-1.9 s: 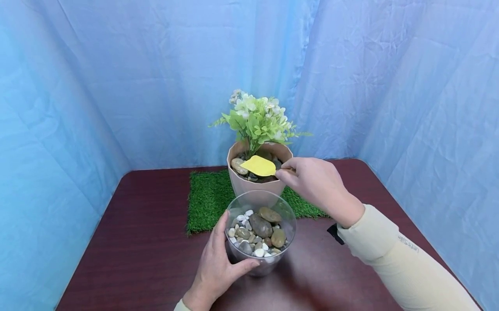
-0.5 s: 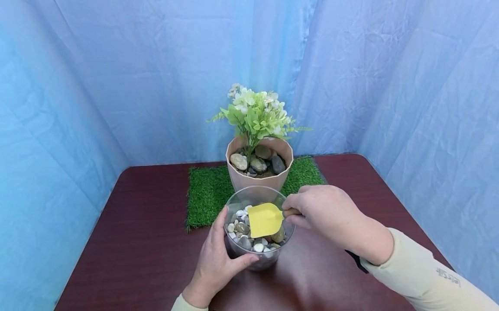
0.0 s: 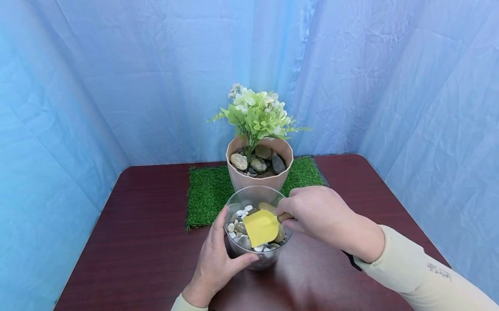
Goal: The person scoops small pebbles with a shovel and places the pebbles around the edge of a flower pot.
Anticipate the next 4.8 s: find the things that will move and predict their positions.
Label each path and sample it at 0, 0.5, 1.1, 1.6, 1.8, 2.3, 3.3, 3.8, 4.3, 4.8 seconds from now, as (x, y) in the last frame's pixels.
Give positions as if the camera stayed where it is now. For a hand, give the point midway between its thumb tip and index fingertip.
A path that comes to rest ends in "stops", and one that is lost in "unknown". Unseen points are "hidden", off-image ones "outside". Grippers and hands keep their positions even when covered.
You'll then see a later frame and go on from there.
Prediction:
small round gray pebble: (245, 243) (245, 243) (243, 243) (242, 242) (241, 242) (241, 242) (239, 238) (238, 236) (237, 232) (239, 226)
right hand: (291, 220) (291, 219) (284, 223) (282, 223) (282, 223) (277, 225) (273, 221) (274, 220) (275, 217) (278, 214)

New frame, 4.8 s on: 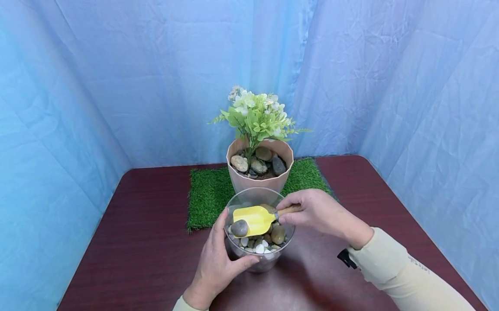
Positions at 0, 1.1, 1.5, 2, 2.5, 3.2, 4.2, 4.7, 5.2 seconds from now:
small yellow shovel with wooden handle: (261, 219) (270, 186) (271, 178) (273, 169) (270, 167) (265, 168) (260, 169) stops
small round gray pebble: (239, 228) (249, 190) (251, 181) (253, 170) (250, 167) (246, 169) (242, 171) stops
right hand: (278, 215) (290, 186) (290, 180) (290, 169) (286, 166) (280, 167) (273, 168) stops

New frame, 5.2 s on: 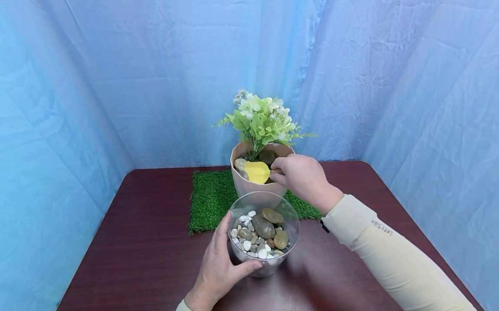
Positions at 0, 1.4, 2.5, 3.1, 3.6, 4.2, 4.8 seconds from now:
small yellow shovel with wooden handle: (261, 173) (266, 172) (270, 170) (272, 168) (273, 178) (279, 203) (283, 221)
right hand: (275, 175) (284, 174) (290, 173) (291, 177) (295, 189) (299, 211) (300, 228)

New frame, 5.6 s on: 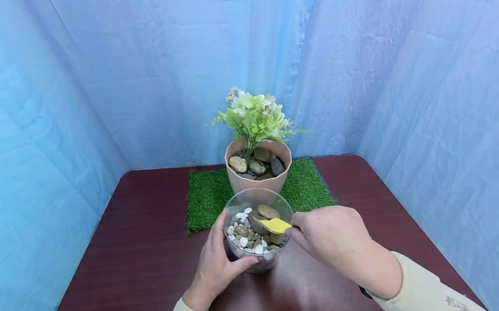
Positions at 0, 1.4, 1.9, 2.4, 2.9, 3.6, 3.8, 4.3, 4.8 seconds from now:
small yellow shovel with wooden handle: (279, 226) (275, 222) (273, 220) (272, 219) (270, 217) (263, 218) (263, 218) (260, 219) (258, 220)
flat oval brown pebble: (268, 212) (264, 209) (263, 209) (260, 207) (260, 207) (251, 206) (250, 207) (246, 210) (243, 212)
right hand: (300, 230) (295, 227) (294, 226) (291, 224) (289, 223) (281, 224) (280, 223) (275, 221) (272, 221)

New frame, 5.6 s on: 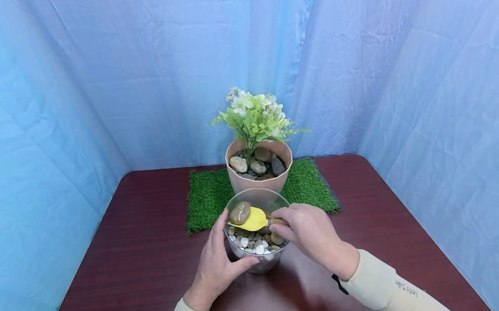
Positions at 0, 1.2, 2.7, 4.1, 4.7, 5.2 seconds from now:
small yellow shovel with wooden handle: (257, 220) (268, 197) (274, 167) (267, 166) (269, 166) (272, 169)
flat oval brown pebble: (240, 213) (248, 190) (256, 165) (238, 170) stops
right hand: (273, 223) (289, 199) (291, 166) (284, 164) (288, 166) (292, 171)

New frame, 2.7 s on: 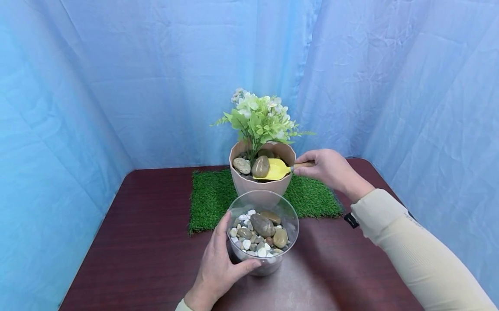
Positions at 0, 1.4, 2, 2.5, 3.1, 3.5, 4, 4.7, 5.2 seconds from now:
small yellow shovel with wooden handle: (278, 169) (271, 168) (273, 168) (276, 171) (278, 185) (278, 194) (280, 203) (283, 210) (282, 211)
flat oval brown pebble: (260, 167) (242, 172) stops
right hand: (295, 168) (288, 167) (292, 169) (296, 173) (300, 186) (300, 194) (303, 199) (309, 204) (305, 205)

